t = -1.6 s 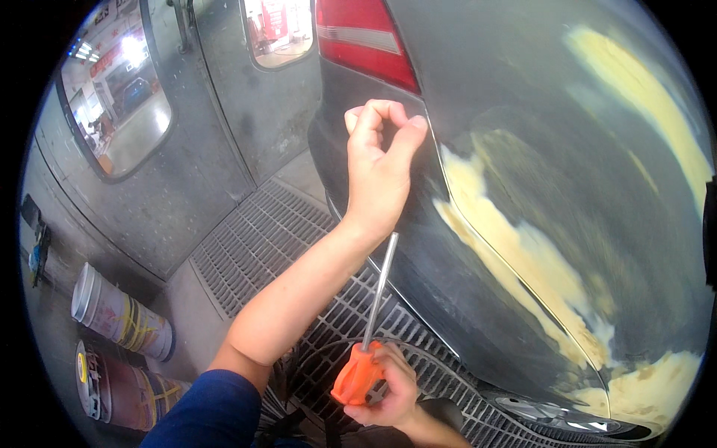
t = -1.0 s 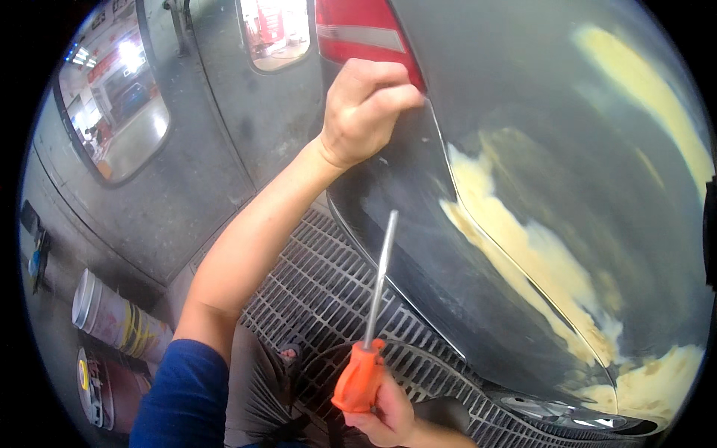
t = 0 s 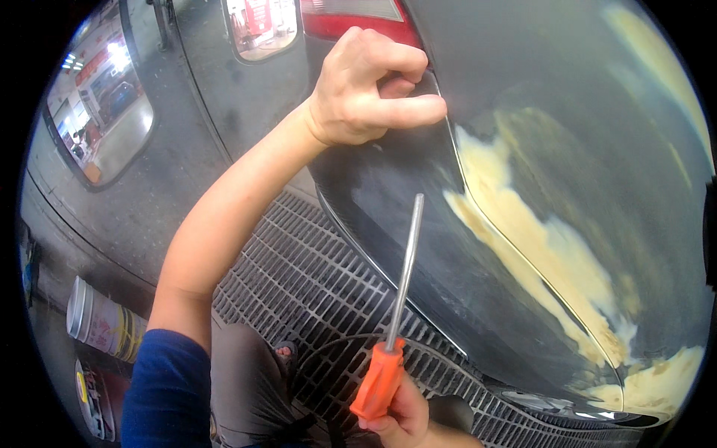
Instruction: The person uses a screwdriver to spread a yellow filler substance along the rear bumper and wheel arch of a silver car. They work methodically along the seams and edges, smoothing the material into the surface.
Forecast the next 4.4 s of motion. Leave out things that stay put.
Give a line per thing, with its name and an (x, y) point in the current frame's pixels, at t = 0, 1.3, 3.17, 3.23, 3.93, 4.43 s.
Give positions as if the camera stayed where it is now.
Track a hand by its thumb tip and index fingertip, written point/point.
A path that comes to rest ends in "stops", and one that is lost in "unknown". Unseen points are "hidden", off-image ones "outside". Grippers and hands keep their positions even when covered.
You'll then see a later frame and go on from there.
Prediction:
orange air blow gun with metal nozzle: (387, 358) (372, 377) (318, 400) (306, 399) (346, 395) (377, 396)
left hand: (405, 92)/(436, 111) (407, 155)/(443, 132) (370, 437)/(425, 366) (357, 380)/(404, 285) (509, 306)/(524, 264) (504, 319)/(509, 252)
right hand: (351, 358)/(367, 358) (358, 370)/(323, 385) outside/(323, 438) outside/(319, 443) outside/(324, 445) outside/(336, 439)

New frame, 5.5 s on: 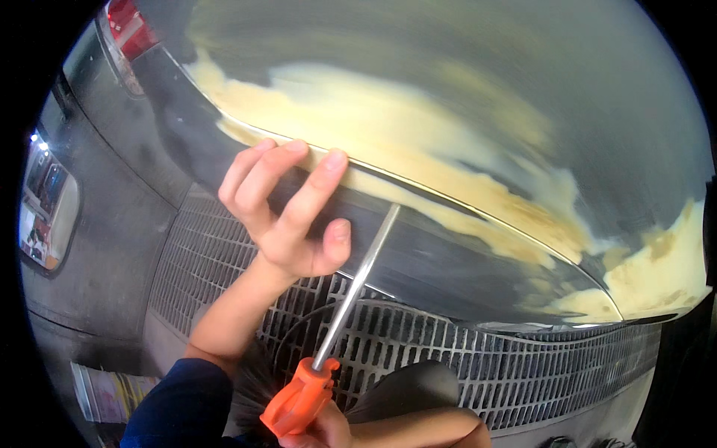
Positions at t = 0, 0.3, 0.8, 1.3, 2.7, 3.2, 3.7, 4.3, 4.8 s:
orange air blow gun with metal nozzle: (310, 377) (316, 382) (340, 388) (348, 387) (315, 354) (361, 395) (379, 396) (408, 407) (415, 409)
left hand: (345, 222)/(340, 157) (348, 222)/(339, 156) (362, 248)/(378, 194) (429, 256)/(458, 218) outside (441, 255)/(450, 193) (462, 272)/(475, 207) stops
right hand: (269, 423)/(270, 417) (273, 422)/(276, 418) (291, 426)/(290, 423) outside outside outside outside outside outside

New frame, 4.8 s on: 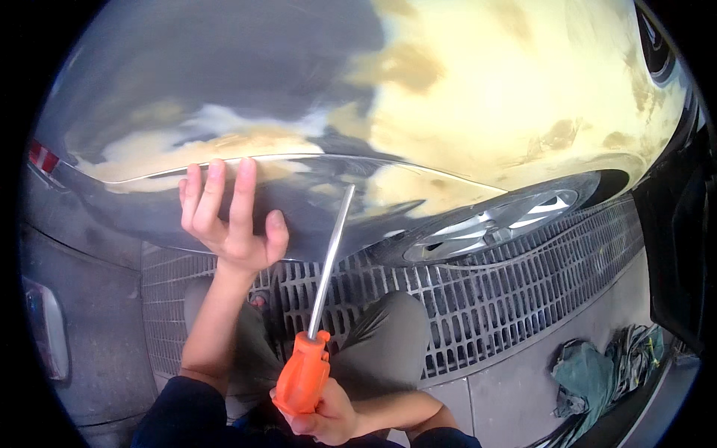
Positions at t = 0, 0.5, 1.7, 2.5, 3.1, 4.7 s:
orange air blow gun with metal nozzle: (309, 351) (347, 350) (417, 327) (363, 333) (324, 359) (327, 367)
left hand: (271, 212)/(248, 160) (274, 212)/(246, 159) (281, 212)/(248, 161) (278, 208)/(248, 158) (279, 210)/(251, 156) (398, 236)/(375, 159)
right hand: (291, 424)/(282, 410) (310, 425)/(300, 413) (393, 396)/(350, 401) (327, 393)/(340, 390) (312, 412)/(317, 397) (319, 421)/(320, 411)

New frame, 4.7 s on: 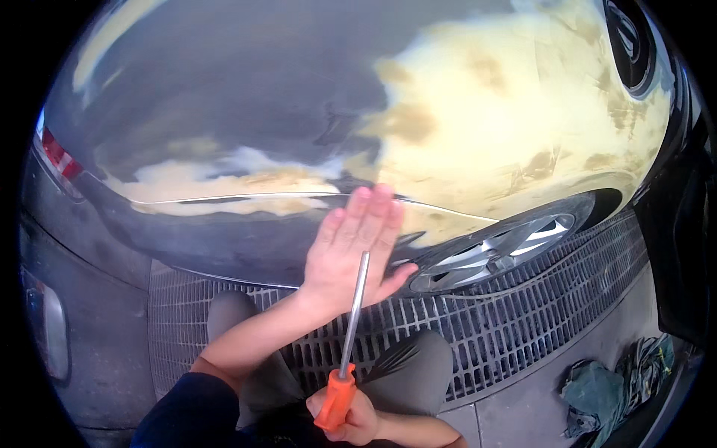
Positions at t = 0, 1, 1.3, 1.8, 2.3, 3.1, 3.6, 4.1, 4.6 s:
orange air blow gun with metal nozzle: (341, 384) (332, 326) (274, 331) (254, 326) (245, 320) (231, 315) (226, 314) (217, 355) (229, 355)
left hand: (409, 266)/(389, 198) (281, 249)/(251, 190) (253, 249)/(217, 190) (191, 227)/(146, 186) (187, 222)/(147, 182) (166, 199)/(126, 170) (119, 171)/(87, 165) (121, 174)/(86, 170) (126, 175)/(78, 179)
right hand: (331, 432)/(331, 425) (311, 428)/(304, 417) (258, 406)/(262, 394) (234, 386)/(242, 378) (226, 380)/(235, 373) (214, 377)/(223, 372) (208, 373)/(217, 370) (207, 377)/(217, 372) (219, 376)/(227, 370)

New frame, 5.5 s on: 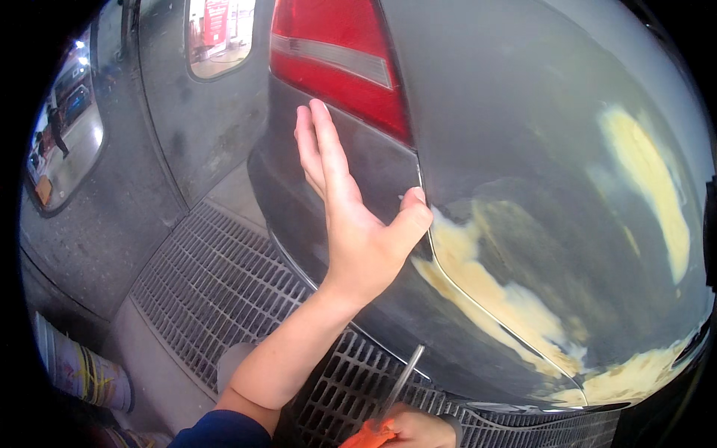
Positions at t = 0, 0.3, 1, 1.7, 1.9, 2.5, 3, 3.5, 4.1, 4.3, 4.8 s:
orange air blow gun with metal nozzle: (375, 428) (367, 417) (354, 365) (369, 373) (373, 376) (390, 390) (392, 400) (393, 394) (384, 368) (372, 333) (375, 382)
left hand: (412, 196)/(316, 100) (396, 180)/(320, 109) (377, 160)/(390, 142) (389, 172)/(408, 164) (389, 171)/(410, 164) (362, 152)/(409, 165) (363, 150)/(407, 188) (399, 196)/(416, 215) (352, 148)/(378, 123) (349, 154)/(384, 129) (358, 170)/(406, 152)
right hand: (356, 441)/(359, 437) (344, 432)/(349, 428) (304, 409)/(310, 408) (307, 404)/(312, 403) (311, 406)/(318, 405) (361, 396)/(370, 403) (369, 399)/(382, 405) (354, 410)/(353, 400) (333, 401)/(328, 388) (315, 421)/(315, 403) (313, 438)/(316, 429)

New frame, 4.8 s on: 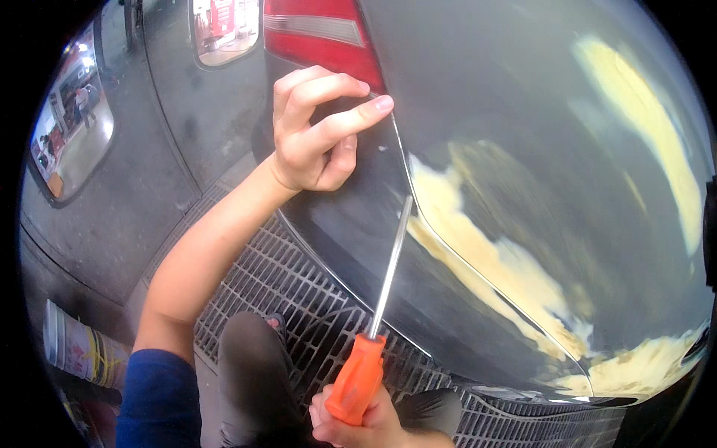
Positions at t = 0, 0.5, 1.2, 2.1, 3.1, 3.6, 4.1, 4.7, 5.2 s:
orange air blow gun with metal nozzle: (366, 352) (384, 364) (386, 381) (290, 425) (316, 418) (439, 432) outside outside outside
left hand: (345, 129)/(387, 107) (358, 147)/(387, 130) (392, 235)/(425, 233) (392, 262)/(439, 244) (411, 228)/(456, 167) (405, 258)/(446, 184) (411, 249)/(452, 186) (503, 326)/(550, 318) (542, 359)/(571, 353)
right hand: (299, 406)/(304, 397) (329, 424)/(338, 424) outside/(356, 445) outside (289, 447)/(298, 418) outside outside outside outside

